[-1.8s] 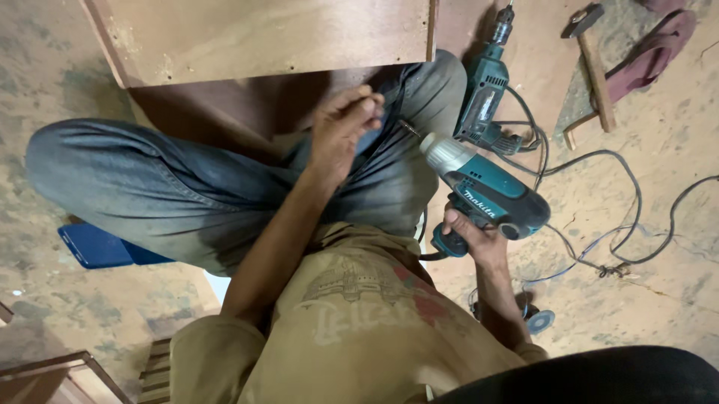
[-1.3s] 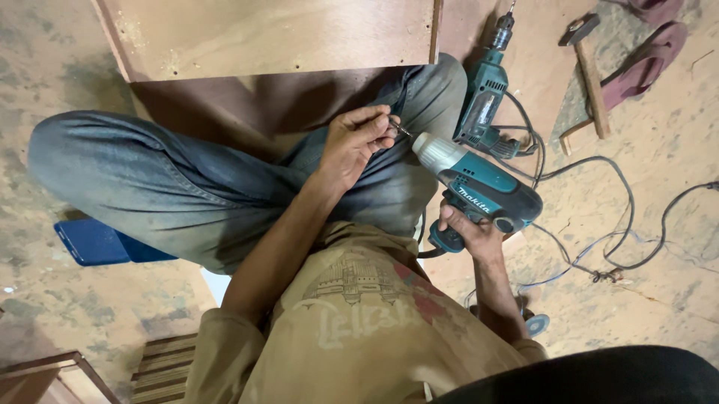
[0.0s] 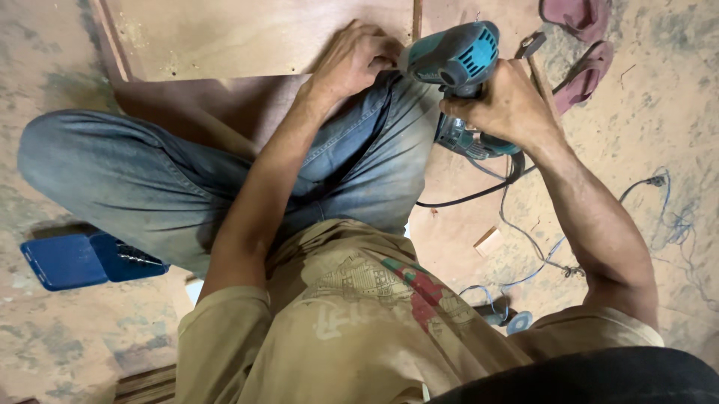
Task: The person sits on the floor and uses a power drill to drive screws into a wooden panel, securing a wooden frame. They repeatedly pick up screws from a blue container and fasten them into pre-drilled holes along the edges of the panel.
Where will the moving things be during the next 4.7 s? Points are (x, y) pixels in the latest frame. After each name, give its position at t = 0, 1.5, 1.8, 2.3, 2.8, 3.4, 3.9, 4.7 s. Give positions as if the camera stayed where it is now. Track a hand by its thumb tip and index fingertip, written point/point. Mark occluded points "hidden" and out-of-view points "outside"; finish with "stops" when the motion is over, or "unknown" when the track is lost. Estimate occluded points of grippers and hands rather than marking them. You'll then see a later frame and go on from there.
teal Makita impact driver with silver nose: (455, 62) (463, 78) (456, 80) (455, 76) (444, 68) (485, 130) (472, 122) (422, 150)
left hand: (389, 64)/(396, 58) (372, 60)/(377, 44) (371, 64)/(375, 47) (177, 146)/(146, 144) (115, 243)/(128, 244) (121, 238)/(128, 243) (123, 237)/(122, 248) (300, 132)/(300, 122)
right hand: (449, 109)/(455, 93) (451, 117)/(454, 75) (449, 112)/(444, 73) (445, 113)/(448, 74) (447, 109)/(452, 84) (455, 158)/(464, 146) (443, 154)/(451, 141) (395, 186)/(399, 168)

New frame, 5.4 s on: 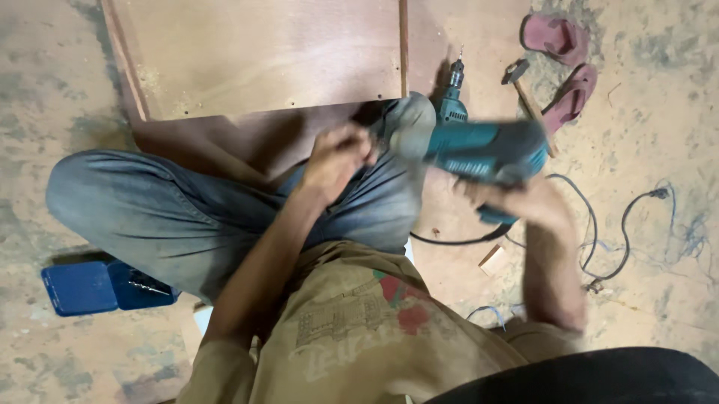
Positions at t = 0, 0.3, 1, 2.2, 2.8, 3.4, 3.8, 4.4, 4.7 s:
teal Makita impact driver with silver nose: (477, 151) (481, 56) (438, 41) (448, 51) (443, 57) (454, 154) (436, 127) (474, 107) (544, 87)
small dark screw: (375, 141) (412, 69) (397, 64) hidden hidden (392, 63) stops
left hand: (366, 145)/(365, 138) (406, 72)/(414, 62) (397, 62)/(404, 55) (463, 25)/(471, 20) unknown
right hand: (461, 192)/(458, 149) (481, 108)/(484, 80) (451, 86)/(460, 69) (448, 86)/(465, 74) (443, 98)/(453, 84) (430, 178)/(442, 166) (416, 151)/(423, 152) (455, 126)/(468, 119) (510, 116)/(535, 93)

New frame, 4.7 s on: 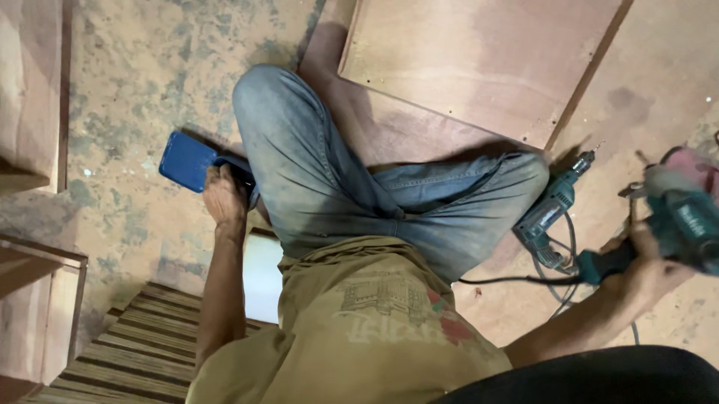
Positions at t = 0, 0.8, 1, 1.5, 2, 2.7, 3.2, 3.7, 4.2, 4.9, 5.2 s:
teal Makita impact driver with silver nose: (683, 222) (527, 220) (521, 211) (520, 211) (518, 212) (561, 188) (516, 126) (518, 133) (528, 147) (516, 151) (514, 141)
small dark screw: hidden (424, 162) (436, 161) (424, 164) (420, 166) (464, 141) (455, 117) (450, 117) stops
left hand: (233, 177)/(228, 168) (419, 158)/(424, 148) (421, 170)/(427, 153) (417, 160)/(425, 151) (415, 162)/(426, 155) (453, 138)/(465, 132) (451, 113)/(464, 108) (443, 123)/(454, 102) (447, 115)/(453, 108) (450, 116)/(455, 95) (447, 118)/(455, 94)
right hand: (631, 230)/(668, 223) (486, 240)/(501, 226) (485, 237)/(498, 222) (482, 236)/(490, 224) (483, 240)/(492, 223) (518, 219)/(538, 182) (504, 166)/(509, 141) (509, 169)/(510, 133) (514, 177)/(520, 139) (511, 172)/(513, 137) (511, 174)/(512, 133)

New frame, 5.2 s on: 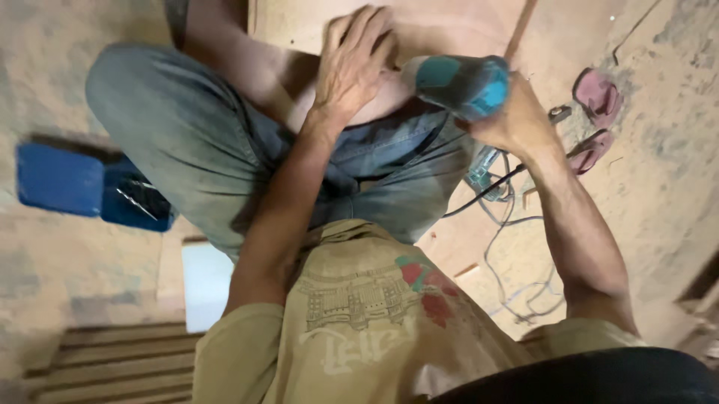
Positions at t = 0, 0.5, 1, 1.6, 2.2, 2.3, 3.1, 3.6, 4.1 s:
teal Makita impact driver with silver nose: (461, 85) (492, 112) (491, 112) (489, 112) (462, 123) (459, 125) (454, 152) (431, 76) (409, 60)
small dark screw: hidden hidden hidden hidden (30, 149) (91, 134) (325, 113) (323, 46) (315, 39)
left hand: (384, 63)/(389, 33) (76, 161)/(89, 164) (139, 190)/(140, 174) (134, 191)/(133, 184) (66, 157)/(34, 140) (102, 141)/(74, 113) (309, 108)/(313, 86) (324, 47)/(332, 44) (323, 49)/(335, 40)
right hand: (460, 122)/(457, 75) (461, 138)/(474, 115) (459, 137)/(469, 122) (456, 141)/(468, 124) (427, 158)/(436, 148) (420, 163)/(431, 144) (415, 186)/(423, 157) (412, 120)/(414, 103) (393, 106)/(395, 75)

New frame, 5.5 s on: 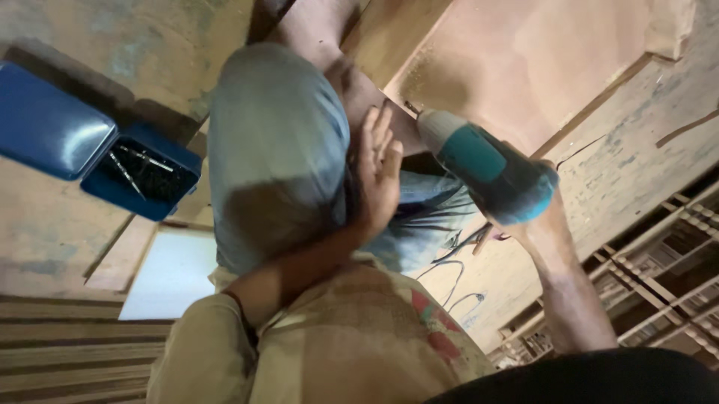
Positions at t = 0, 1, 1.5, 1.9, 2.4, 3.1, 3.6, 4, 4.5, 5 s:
teal Makita impact driver with silver nose: (490, 168) (480, 190) (471, 184) (475, 191) (493, 243) (552, 109) (502, 71) (498, 71) (504, 75) (502, 88)
small dark screw: hidden hidden hidden (136, 147) (405, 174) (430, 27) (399, 27) (398, 30) hidden hidden
left hand: (396, 143)/(377, 107) (151, 148)/(134, 130) (119, 164)/(135, 143) (148, 156)/(152, 154) (391, 175)/(399, 160) (426, 25)/(440, 22) (396, 18)/(416, 23) (394, 16)/(423, 9) (504, 98)/(532, 18) (507, 111)/(538, 42)
right hand: (470, 187)/(473, 160) (452, 207)/(468, 189) (448, 204)/(461, 190) (440, 213)/(453, 201) (449, 262)/(457, 243) (513, 160)/(525, 129) (475, 128)/(483, 118) (469, 132)/(477, 122) (464, 123)/(479, 99) (462, 131)/(478, 107)

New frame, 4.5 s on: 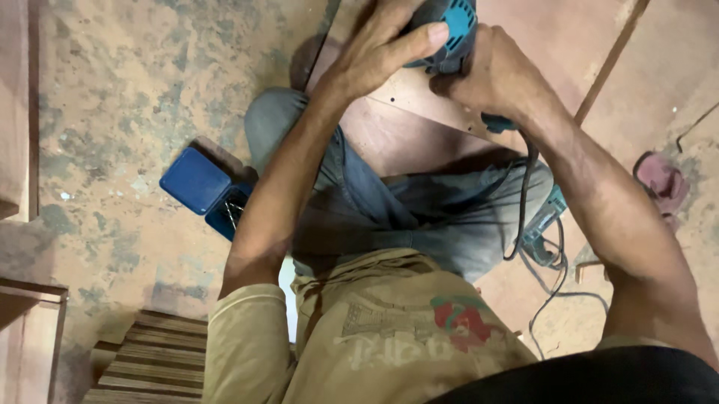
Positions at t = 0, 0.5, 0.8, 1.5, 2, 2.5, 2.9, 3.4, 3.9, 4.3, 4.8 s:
teal Makita impact driver with silver nose: (444, 34) (444, 42) (444, 42) (558, 129) (541, 146) outside outside outside outside outside outside
wooden drawer frame with plywood panel: (494, 62) (494, 62) (494, 62) (495, 65) (516, 28) outside outside outside stops
small dark screw: (470, 128) (470, 128) (470, 128) (470, 128) (498, 116) hidden hidden hidden hidden hidden hidden
small dark screw: (392, 100) (392, 100) (392, 100) (392, 100) (412, 85) hidden hidden hidden hidden hidden hidden
small dark screw: hidden hidden hidden (377, 58) (386, 34) hidden hidden hidden hidden hidden hidden
left hand: (435, 42)/outside (439, 48)/outside (430, 55)/(440, 6) (375, 81)/(358, 70) (384, 53)/(370, 63) outside outside outside outside outside outside
right hand: (438, 86)/(447, 65) (437, 91)/(448, 71) (439, 89)/(450, 75) (547, 141)/(573, 131) (545, 148)/(573, 134) outside outside outside outside outside outside

